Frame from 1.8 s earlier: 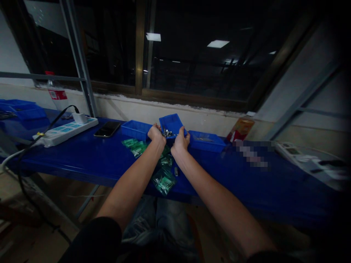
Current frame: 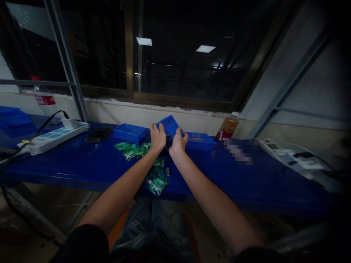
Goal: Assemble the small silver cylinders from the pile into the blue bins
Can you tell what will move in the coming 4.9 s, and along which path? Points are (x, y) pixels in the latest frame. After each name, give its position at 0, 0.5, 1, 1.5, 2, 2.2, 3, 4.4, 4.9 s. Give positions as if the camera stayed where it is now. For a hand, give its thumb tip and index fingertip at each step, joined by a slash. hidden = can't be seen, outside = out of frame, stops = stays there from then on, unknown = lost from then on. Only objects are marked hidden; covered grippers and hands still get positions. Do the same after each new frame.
blue plastic bin: (169, 127) (158, 123) (157, 123) (165, 127) (169, 129) (173, 128) (176, 128) (161, 123) (156, 120)
handful of small silver cylinders: (168, 137) (163, 137) (159, 137) (155, 137) (153, 136) (155, 136) (162, 145) hidden hidden
right hand: (180, 126)/(179, 128) (157, 131)/(162, 125) (157, 129)/(161, 125) (174, 127)/(177, 129) (179, 127)/(180, 131) (184, 126)/(184, 131) (187, 126)/(187, 130) (163, 128)/(171, 126) (152, 130)/(158, 123)

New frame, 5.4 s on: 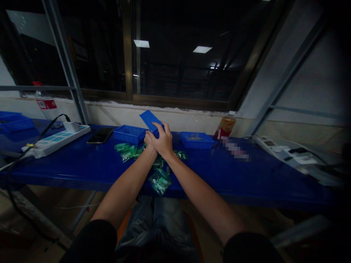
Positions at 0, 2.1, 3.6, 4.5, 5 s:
blue plastic bin: (152, 123) (171, 115) (178, 125) (167, 133) (167, 131)
right hand: (148, 132)/(152, 123) (178, 115)/(183, 113) (186, 119)/(191, 122) (173, 125)/(178, 123) (175, 134)/(177, 132)

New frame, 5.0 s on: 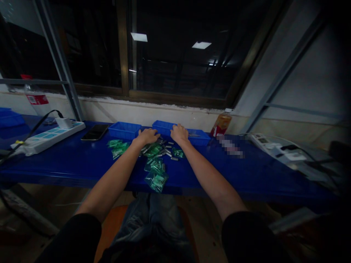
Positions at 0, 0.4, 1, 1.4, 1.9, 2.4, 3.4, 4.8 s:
blue plastic bin: (124, 131) (126, 129) (136, 127) stops
blue plastic bin: (196, 137) (196, 134) (191, 133) (191, 133) (191, 133) (199, 134) (171, 123) hidden
bunch of green plastic packets: (156, 178) (156, 178) (156, 178) (159, 164) (156, 156) (149, 152) stops
bunch of clear plastic bags: (193, 135) (193, 135) (193, 135) (193, 135) (193, 135) (201, 133) (167, 141) (160, 146)
left hand: (159, 133)/(157, 131) (134, 133)/(133, 129) (157, 137)/(158, 129) (160, 176)/(171, 159) (158, 166)/(166, 151) (157, 168)/(165, 157) (159, 166)/(166, 156) (154, 127)/(151, 120)
right hand: (171, 130)/(173, 128) (181, 127)/(183, 131) (174, 129)/(178, 127) (168, 131)/(171, 127) (190, 125)/(196, 130) (209, 131)/(209, 131) (183, 125)/(183, 125) unknown

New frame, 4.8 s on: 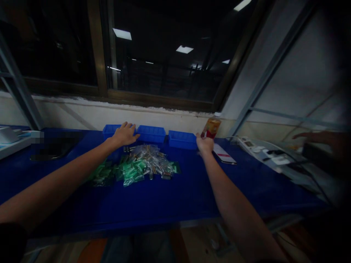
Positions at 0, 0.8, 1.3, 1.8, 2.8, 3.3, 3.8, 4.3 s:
left hand: (139, 134)/(136, 126) (139, 140)/(140, 130) (129, 132)/(131, 126) (125, 152)/(124, 148) (137, 131)/(139, 139) (139, 137)/(141, 134) (138, 134)/(139, 132) (136, 131)/(136, 138)

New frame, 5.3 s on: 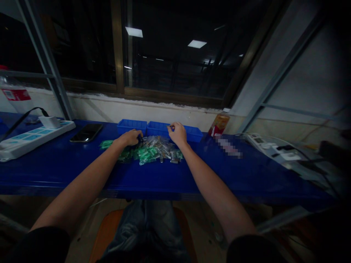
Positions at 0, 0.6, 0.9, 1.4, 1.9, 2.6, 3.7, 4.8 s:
small silver cylinder: hidden (145, 136) (148, 129) (152, 125) stops
left hand: (136, 140)/(142, 138) (141, 136)/(144, 138) (145, 127)/(148, 129) (150, 125)/(150, 124) (151, 124)/(150, 128) (152, 124)/(152, 124) (150, 122)/(149, 129) (151, 124)/(152, 127)
right hand: (169, 126)/(169, 127) (170, 129)/(171, 131) (158, 128)/(158, 126) (153, 127)/(152, 128) (153, 127)/(152, 128) (154, 126)/(153, 130) (153, 127)/(152, 126) (152, 127)/(153, 124)

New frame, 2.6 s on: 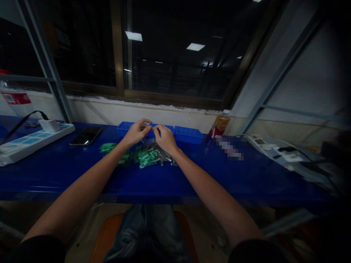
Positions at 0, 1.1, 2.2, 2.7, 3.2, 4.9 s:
small silver cylinder: (152, 126) (152, 128) (153, 126) (173, 131) hidden hidden
small silver cylinder: hidden hidden hidden hidden (145, 137) (151, 128)
left hand: (152, 127)/(152, 126) (150, 124)/(149, 132) (151, 127)/(152, 129) (144, 138)/(146, 138) (144, 138)/(143, 140) (150, 127)/(149, 132)
right hand: (154, 128)/(153, 132) (153, 130)/(152, 128) (152, 130)/(152, 126) (170, 130)/(171, 131) (167, 129)/(167, 130) (152, 132)/(152, 126)

